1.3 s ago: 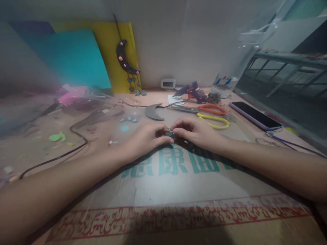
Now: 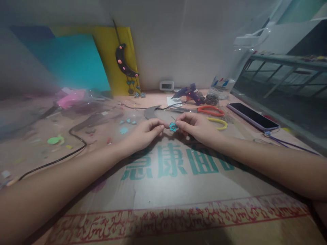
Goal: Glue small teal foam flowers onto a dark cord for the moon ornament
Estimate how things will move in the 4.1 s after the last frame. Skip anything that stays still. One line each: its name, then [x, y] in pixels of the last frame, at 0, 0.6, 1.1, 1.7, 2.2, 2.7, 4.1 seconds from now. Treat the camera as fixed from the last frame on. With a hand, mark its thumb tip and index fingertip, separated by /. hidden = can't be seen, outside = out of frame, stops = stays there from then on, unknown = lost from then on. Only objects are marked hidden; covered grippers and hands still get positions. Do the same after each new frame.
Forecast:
small teal foam flower: [173, 127] [173, 126] [173, 126] [180, 112] [184, 108] [180, 111] [177, 115]
left hand: [166, 127]/[168, 129] [155, 129]/[159, 132] [172, 141]/[170, 135] [154, 111]/[153, 117] [171, 141]/[174, 138] [171, 144]/[169, 143] [165, 147]/[169, 145]
right hand: [174, 123]/[177, 126] [174, 122]/[178, 125] [175, 122]/[178, 125] [183, 108]/[186, 114] [186, 105]/[189, 112] [183, 109]/[184, 114] [179, 111]/[185, 117]

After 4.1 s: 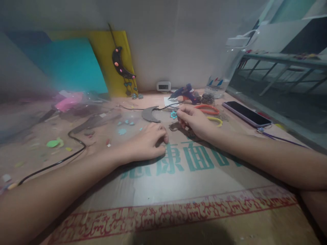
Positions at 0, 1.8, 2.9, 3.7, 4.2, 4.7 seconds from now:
left hand: [163, 146]/[166, 144] [170, 137]/[165, 138] [168, 136]/[167, 140] [167, 133]/[168, 134] [187, 182]/[194, 159] [226, 208]/[213, 225]

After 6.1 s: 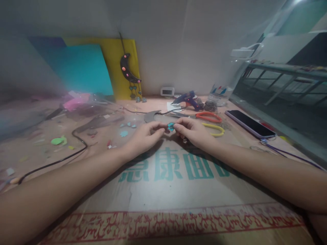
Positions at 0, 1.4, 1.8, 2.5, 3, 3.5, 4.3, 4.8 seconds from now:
small teal foam flower: [171, 127] [170, 128] [168, 129] [168, 130] [168, 131] [169, 133] stops
right hand: [172, 125]/[175, 130] [171, 127]/[173, 131] [170, 130]/[171, 133] [177, 127]/[170, 125] [173, 130]/[174, 131] [175, 130]/[173, 131] [178, 129]/[175, 130] [173, 132]/[170, 132]

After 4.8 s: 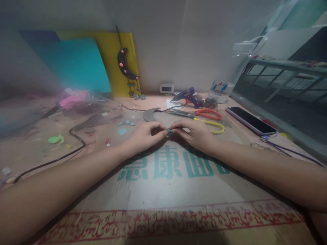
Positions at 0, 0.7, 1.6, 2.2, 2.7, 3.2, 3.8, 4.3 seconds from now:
small teal foam flower: [169, 131] [169, 131] [166, 128] [166, 127] [162, 120] [162, 119] [155, 115] [159, 117]
thin dark cord: hidden hidden hidden [176, 131] [174, 129] [172, 129] [172, 125] [170, 124]
blue hot glue gun: [187, 95] [187, 95] [187, 95] [187, 95] [187, 94] [188, 89] [191, 76] [190, 100]
left hand: [168, 132]/[167, 135] [168, 132]/[168, 133] [165, 126]/[163, 131] [164, 127]/[166, 128] [161, 120]/[159, 125] [160, 119]/[158, 123] [159, 113]/[154, 119] [158, 116]/[155, 120]
right hand: [173, 130]/[169, 130] [172, 130]/[169, 131] [171, 136]/[170, 137] [195, 104]/[197, 95] [188, 104]/[190, 101] unknown

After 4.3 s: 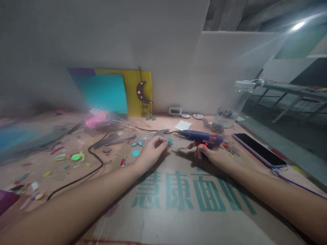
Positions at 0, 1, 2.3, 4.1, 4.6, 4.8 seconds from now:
blue hot glue gun: [201, 138] [198, 149] [197, 152] stops
right hand: [195, 143]/[193, 151] [193, 152]/[193, 150] [192, 156]/[195, 156] [195, 155]/[197, 147] [190, 153]/[196, 151] [191, 155]/[196, 157]

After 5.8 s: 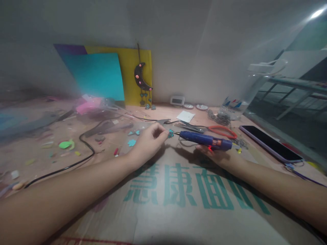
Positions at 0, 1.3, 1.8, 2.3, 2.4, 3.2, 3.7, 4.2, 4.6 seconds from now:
blue hot glue gun: [205, 140] [205, 140] [204, 141] [204, 141] [204, 141] [204, 141] [209, 142] [216, 102] [194, 110]
right hand: [195, 145]/[203, 149] [194, 145]/[203, 148] [194, 147]/[202, 149] [194, 145]/[202, 149] [194, 146]/[201, 149] [194, 146]/[202, 149] [198, 147]/[198, 146] [211, 107]/[209, 110] [194, 113]/[197, 114]

